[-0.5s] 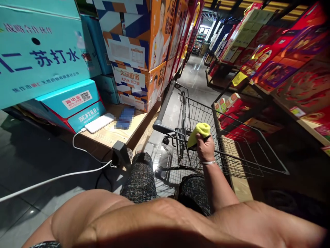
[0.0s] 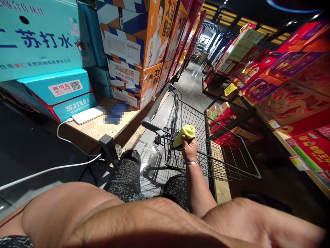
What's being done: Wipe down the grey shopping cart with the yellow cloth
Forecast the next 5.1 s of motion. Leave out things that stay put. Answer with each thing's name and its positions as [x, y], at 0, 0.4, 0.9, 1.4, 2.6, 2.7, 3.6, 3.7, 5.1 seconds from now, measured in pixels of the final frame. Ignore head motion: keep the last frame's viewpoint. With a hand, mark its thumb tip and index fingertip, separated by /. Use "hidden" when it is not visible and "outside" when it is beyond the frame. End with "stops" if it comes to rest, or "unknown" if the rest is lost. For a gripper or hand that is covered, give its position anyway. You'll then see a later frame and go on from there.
yellow cloth: [186, 134] [185, 135] [181, 133] [147, 126] [165, 151] [167, 146] [200, 145] [186, 138] [168, 156]
grey wire shopping cart: [196, 134] [196, 134] [196, 134] [196, 139] [204, 145] [205, 145] [202, 143] [201, 142] [191, 134]
right hand: [182, 135]/[184, 134] [181, 136]/[183, 134] [178, 136]/[181, 131] [152, 130]/[145, 124] [169, 154]/[164, 151] [169, 151]/[167, 143] [201, 151]/[202, 145] [187, 146]/[189, 137] [164, 157]/[164, 153]

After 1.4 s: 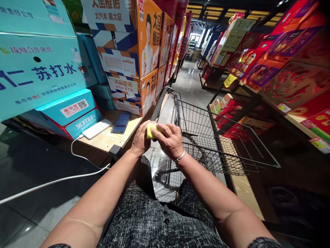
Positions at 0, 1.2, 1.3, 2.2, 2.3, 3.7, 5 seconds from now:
yellow cloth: [152, 131] [174, 153] [174, 148] [208, 142] [192, 137] [177, 158] [184, 133]
grey wire shopping cart: [202, 136] [211, 142] [212, 142] [209, 140] [208, 139] [196, 133] [198, 129]
left hand: [151, 132]/[154, 123] [152, 136]/[156, 123] [156, 137]/[160, 122] [174, 144]/[180, 128] [177, 145]/[184, 131] [163, 134]/[167, 131] [174, 139]/[178, 133]
right hand: [158, 134]/[150, 129] [178, 156]/[173, 153] [178, 152]/[174, 145] [210, 148]/[210, 141] [195, 145]/[195, 136] [174, 159]/[173, 155] [187, 139]/[184, 129]

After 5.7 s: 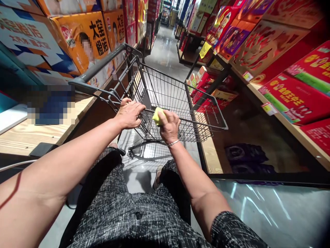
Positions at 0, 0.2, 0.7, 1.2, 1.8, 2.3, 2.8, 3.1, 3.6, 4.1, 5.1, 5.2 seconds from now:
yellow cloth: [158, 116] [156, 124] [168, 120] [170, 134] [200, 119] [181, 110] [178, 137] [194, 121] [181, 140] [204, 133] [194, 142] [193, 141]
grey wire shopping cart: [165, 105] [165, 103] [164, 101] [165, 101] [163, 101] [165, 101] [164, 101] [165, 99] [167, 98] stops
left hand: [139, 118]/[145, 111] [138, 113]/[143, 109] [139, 109]/[144, 103] [155, 117]/[165, 107] [157, 115]/[165, 109] [159, 114]/[164, 107] [158, 112]/[162, 107] [171, 121]/[178, 111] [177, 122]/[180, 116] [176, 121]/[180, 118] stops
right hand: [163, 123]/[158, 111] [158, 129]/[152, 124] [170, 126]/[167, 120] [171, 137]/[168, 136] [200, 124]/[199, 114] [182, 115]/[180, 108] [181, 139]/[177, 137] [195, 126]/[193, 119] [182, 142]/[179, 140] [204, 137]/[202, 131] [196, 149]/[194, 141] [196, 148]/[193, 139]

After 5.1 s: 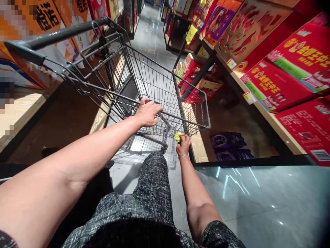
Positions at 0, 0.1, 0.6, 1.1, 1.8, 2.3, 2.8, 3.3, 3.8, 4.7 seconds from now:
yellow cloth: [178, 136] [177, 136] [202, 125] [196, 121] [184, 127] [177, 130] [154, 128] [174, 134] [139, 140] [135, 156]
grey wire shopping cart: [145, 90] [146, 91] [145, 89] [145, 86] [143, 90] [139, 94] [147, 95] [150, 96] [143, 97] [137, 102]
left hand: [156, 117]/[160, 114] [156, 118]/[160, 114] [158, 119]/[162, 115] [155, 116]/[162, 106] [148, 122]/[159, 105] [144, 122]/[153, 106] [146, 126]/[153, 121] [137, 122]/[139, 118] [131, 123]/[134, 119] [125, 131]/[129, 127]
right hand: [181, 144]/[179, 136] [180, 142]/[177, 134] [205, 132]/[201, 122] [198, 127]/[196, 123] [186, 135]/[187, 127] [178, 139]/[179, 132] [155, 133]/[153, 120] [178, 144]/[172, 128] [136, 147]/[129, 143] [134, 162]/[130, 163]

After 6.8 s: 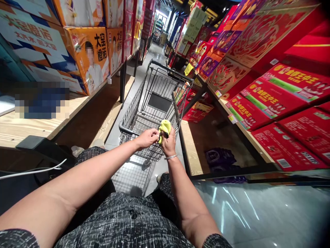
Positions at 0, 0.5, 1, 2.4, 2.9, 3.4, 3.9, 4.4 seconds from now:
yellow cloth: [164, 129] [164, 129] [146, 157] [148, 148] [164, 123] [140, 145] [129, 156] [142, 140]
grey wire shopping cart: [155, 112] [155, 113] [155, 113] [150, 114] [147, 113] [147, 112] [153, 112] [157, 114]
left hand: [160, 137]/[158, 137] [155, 137]/[162, 136] [148, 138]/[152, 135] [142, 147]/[144, 147] [143, 143]/[140, 146] [134, 132]/[132, 141] [133, 133]/[133, 135] [129, 133]/[120, 114]
right hand: [162, 131]/[168, 124] [160, 137]/[165, 125] [146, 158]/[143, 154] [151, 155]/[150, 144] [165, 127]/[165, 117] [140, 148]/[135, 147] [131, 160]/[128, 160] [143, 143]/[139, 142]

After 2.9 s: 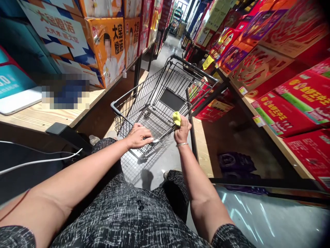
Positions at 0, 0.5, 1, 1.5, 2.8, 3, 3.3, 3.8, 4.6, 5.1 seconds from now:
yellow cloth: [177, 119] [150, 140] [138, 149] [152, 136] [155, 124] [196, 123] [199, 122] [146, 136] [158, 132] [186, 128]
grey wire shopping cart: [160, 108] [160, 107] [165, 108] [170, 110] [180, 113] [180, 114] [180, 113] [181, 112] [184, 115] [183, 114]
left hand: [154, 139]/[150, 141] [145, 127]/[142, 135] [144, 128]/[144, 129] [140, 127]/[133, 108] [136, 118]/[135, 101] [136, 113]/[137, 100] [150, 119]/[146, 125] [151, 119]/[144, 126] [156, 118]/[157, 116] [154, 119]/[158, 116]
right hand: [177, 124]/[178, 114] [149, 143]/[145, 142] [140, 154]/[137, 153] [153, 139]/[149, 137] [161, 130]/[155, 120] [200, 130]/[197, 120] [197, 131]/[203, 119] [148, 142]/[142, 139] [160, 136]/[156, 132] [188, 132]/[186, 126]

